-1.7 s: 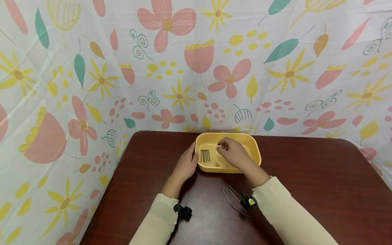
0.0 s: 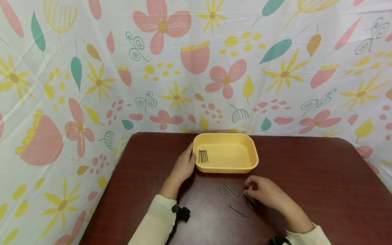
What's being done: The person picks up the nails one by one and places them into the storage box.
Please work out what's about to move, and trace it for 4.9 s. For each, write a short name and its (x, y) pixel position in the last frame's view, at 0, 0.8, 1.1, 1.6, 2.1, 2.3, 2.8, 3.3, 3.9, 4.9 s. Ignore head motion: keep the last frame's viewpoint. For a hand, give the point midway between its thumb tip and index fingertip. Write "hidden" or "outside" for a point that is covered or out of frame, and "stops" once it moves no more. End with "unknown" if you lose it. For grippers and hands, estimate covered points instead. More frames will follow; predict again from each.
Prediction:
dark metal nail: (249, 199) (247, 198) (247, 198) (247, 196) (246, 195) (246, 195) (245, 184) (240, 163) (223, 151) (211, 155)
right hand: (251, 191) (252, 197) (252, 196) (252, 195) (251, 195) (250, 193) (247, 177) (246, 160) (230, 148) (220, 152)

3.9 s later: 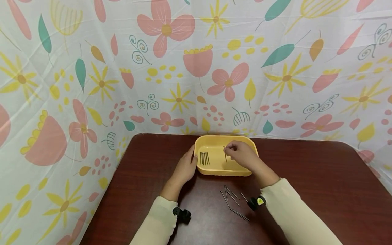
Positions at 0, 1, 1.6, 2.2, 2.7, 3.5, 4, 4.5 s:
dark metal nail: (225, 154) (212, 158) stops
right hand: (231, 151) (221, 155) (220, 155) (219, 156) (218, 155) (226, 147) (234, 161) (244, 183)

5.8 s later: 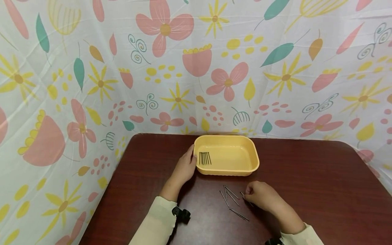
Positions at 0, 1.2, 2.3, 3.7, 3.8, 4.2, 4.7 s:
dark metal nail: (245, 198) (245, 197) (231, 162) (214, 158) stops
right hand: (252, 198) (252, 196) (236, 162) (222, 157) stops

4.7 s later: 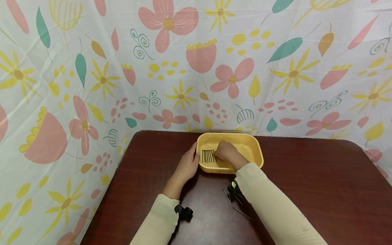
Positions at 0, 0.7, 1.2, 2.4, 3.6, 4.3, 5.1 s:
right hand: (223, 155) (223, 156) (223, 156) (227, 148) (240, 186) (242, 188) (243, 190)

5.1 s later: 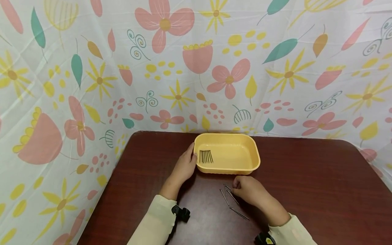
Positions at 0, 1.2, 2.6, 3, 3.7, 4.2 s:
dark metal nail: (232, 191) (233, 190) (232, 164) (229, 156) (221, 153) (216, 155)
right hand: (240, 190) (241, 191) (240, 165) (236, 156) (230, 153) (226, 156)

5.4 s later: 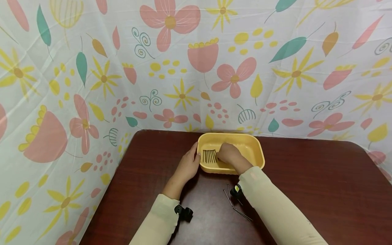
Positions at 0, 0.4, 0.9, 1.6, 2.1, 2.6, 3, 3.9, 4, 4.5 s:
right hand: (226, 156) (226, 156) (226, 156) (226, 156) (228, 151) (229, 153) (235, 169) (244, 190) (244, 191) (244, 195)

